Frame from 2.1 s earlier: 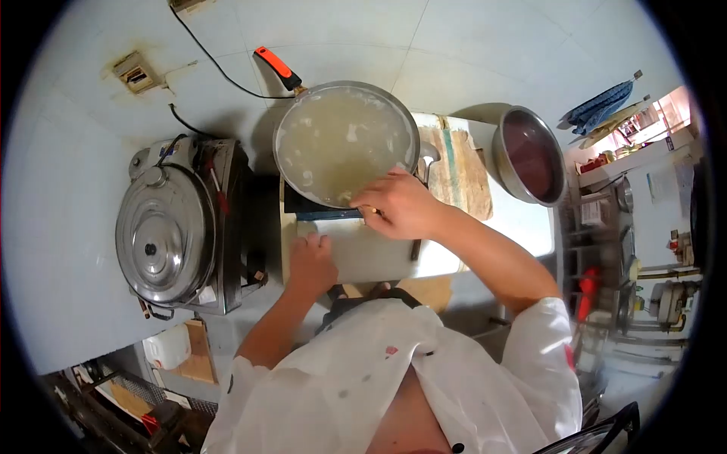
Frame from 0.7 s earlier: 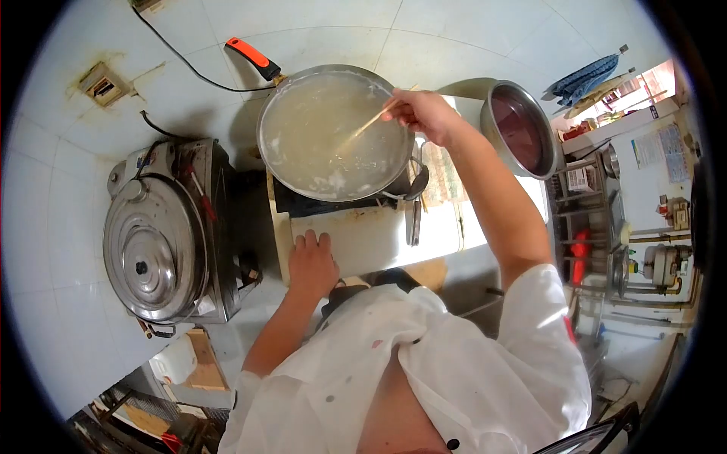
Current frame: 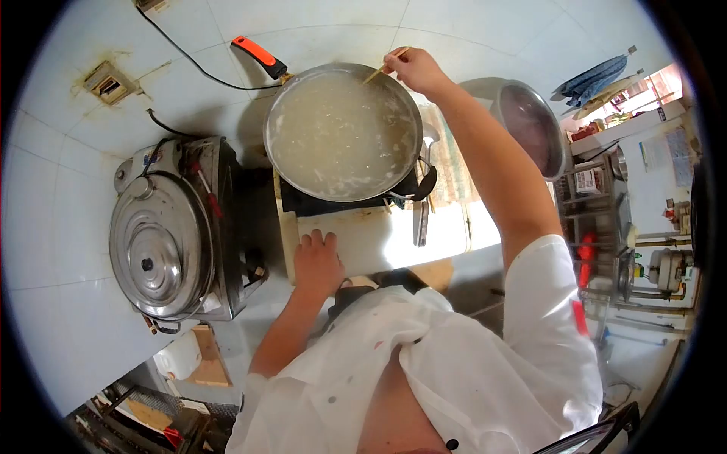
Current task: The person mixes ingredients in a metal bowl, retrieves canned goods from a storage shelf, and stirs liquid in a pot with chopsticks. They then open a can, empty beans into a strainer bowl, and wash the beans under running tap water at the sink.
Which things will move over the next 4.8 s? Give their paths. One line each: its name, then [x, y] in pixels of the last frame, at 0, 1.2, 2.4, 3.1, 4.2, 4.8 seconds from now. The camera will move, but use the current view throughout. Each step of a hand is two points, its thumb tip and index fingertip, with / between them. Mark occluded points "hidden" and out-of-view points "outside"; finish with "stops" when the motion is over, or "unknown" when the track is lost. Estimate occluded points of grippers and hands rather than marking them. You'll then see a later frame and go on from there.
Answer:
wooden chopsticks: [384, 66] [357, 152] [408, 86] [402, 75] [368, 180] [404, 79]
right hand: [386, 57]/[387, 69] [362, 155]/[357, 152] [416, 67]/[419, 78] [426, 61]/[418, 66] [367, 192]/[364, 185] [422, 64]/[418, 69]

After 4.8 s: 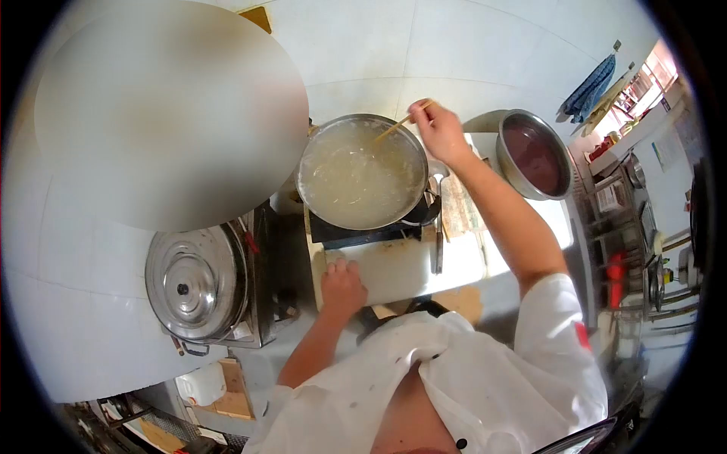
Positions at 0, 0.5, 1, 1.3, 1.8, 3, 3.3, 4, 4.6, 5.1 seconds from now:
wooden chopsticks: [401, 123] [407, 173] [380, 136] [412, 116] [482, 196] hidden hidden hidden hidden hidden
small red and yellow pull-tab can: hidden hidden hidden hidden [349, 269] [508, 290] [593, 283] [619, 232] [609, 148] [602, 107]
left hand: [357, 284]/[354, 271] [357, 284]/[355, 271] [358, 285]/[354, 271] [359, 284]/[354, 268] [361, 278]/[341, 252] [507, 306]/[513, 275] [588, 301]/[597, 275] [619, 237]/[618, 226] [612, 157]/[608, 146] [604, 111]/[601, 105]
right hand: [412, 109]/[412, 113] [407, 162]/[408, 171] [400, 120]/[394, 130] [436, 119]/[430, 119] [481, 198]/[479, 187] [532, 297]/[533, 288] [600, 289]/[598, 283] [591, 326]/[587, 331] [625, 195]/[623, 198] [612, 167]/[611, 170]

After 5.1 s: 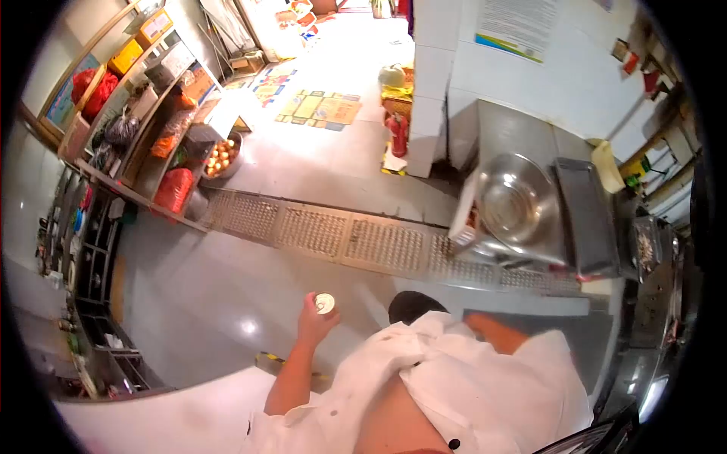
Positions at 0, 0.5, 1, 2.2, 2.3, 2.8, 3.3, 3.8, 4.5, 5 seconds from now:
small red and yellow pull-tab can: [325, 304] [282, 134] [271, 69] outside outside outside outside outside outside outside
left hand: [339, 315]/[317, 297] [278, 226]/[270, 227] [276, 70]/[270, 69] outside outside outside outside outside outside outside
right hand: [463, 323]/[465, 325] [374, 125]/[376, 129] [376, 101]/[381, 108] [363, 17]/[365, 20] [362, 13]/[365, 15] outside outside outside outside outside

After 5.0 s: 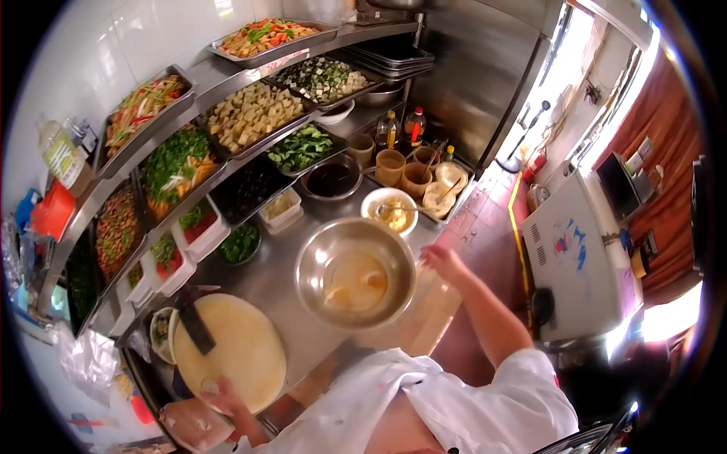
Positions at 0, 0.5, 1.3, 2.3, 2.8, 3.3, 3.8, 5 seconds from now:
medium steel bowl: hidden hidden hidden [351, 267] [300, 359] [244, 350] stops
red plastic strainer bowl: hidden hidden hidden [337, 270] [300, 369] [245, 357] [239, 348] [239, 348]
dark metal bowl: [379, 94] [379, 94] [382, 98] [362, 257] [303, 311] [413, 179] [414, 99] [375, 99]
left hand: [220, 381]/[200, 385] [258, 402]/[237, 407] [413, 418]/[407, 424] [300, 306]/[286, 304] [279, 399]/[276, 399] [258, 377]/[260, 376] [330, 385]/[340, 387] [305, 408]/[301, 414]
right hand: [425, 253]/[421, 253] [397, 131]/[396, 135] [389, 84]/[390, 87] [407, 236]/[406, 232] [341, 312]/[347, 305] [461, 181]/[463, 180] [441, 83]/[443, 87] [373, 288]/[368, 289]

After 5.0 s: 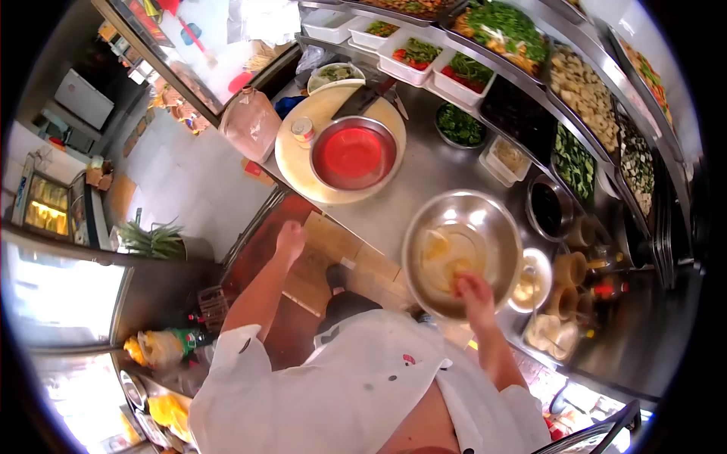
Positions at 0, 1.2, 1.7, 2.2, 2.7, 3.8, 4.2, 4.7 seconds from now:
small red and yellow pull-tab can: [302, 128] [273, 149] [261, 155] [261, 120] [383, 142] [360, 142] [331, 122] [337, 128]
small red and yellow pull-tab can: [306, 140] [306, 140] [304, 130] [295, 122] [337, 152] [304, 87] [317, 112] [322, 134]
left hand: [305, 229]/[296, 226] [278, 153]/[275, 141] [260, 161]/[263, 146] [245, 120]/[278, 111] [327, 168]/[351, 131] [312, 110]/[315, 74] [309, 130]/[326, 91] [317, 148]/[329, 115]
right hand: [462, 281]/[459, 275] [310, 129]/[323, 110] [296, 139]/[306, 122] [276, 132]/[293, 101] [368, 140]/[398, 131] [338, 149]/[361, 129] [312, 135]/[349, 96] [317, 139]/[362, 101]

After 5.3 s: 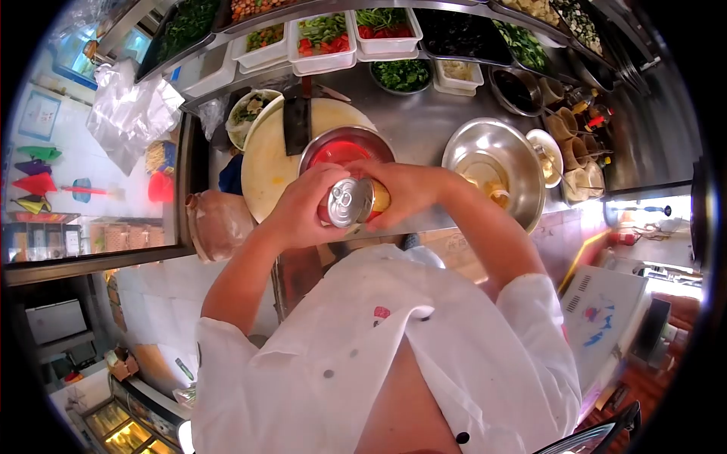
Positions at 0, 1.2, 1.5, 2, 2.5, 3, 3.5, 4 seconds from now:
small red and yellow pull-tab can: [357, 201] [339, 178] [339, 180] [343, 194] [334, 193] [327, 181] [329, 184] [332, 189]
small red and yellow pull-tab can: [325, 209] [276, 191] stops
left hand: [344, 222]/[345, 174] [360, 211]/[343, 150] [359, 197]/[336, 164] [359, 206]/[336, 174] [352, 204]/[326, 175] [349, 193]/[318, 166] [347, 194]/[322, 166] [347, 199]/[325, 171]
right hand: [375, 227]/[351, 170] [354, 197]/[342, 141] [350, 187]/[362, 158] [345, 189]/[358, 184] [341, 186]/[348, 184] [345, 161]/[341, 168] [341, 170]/[347, 174] [340, 172]/[346, 178]

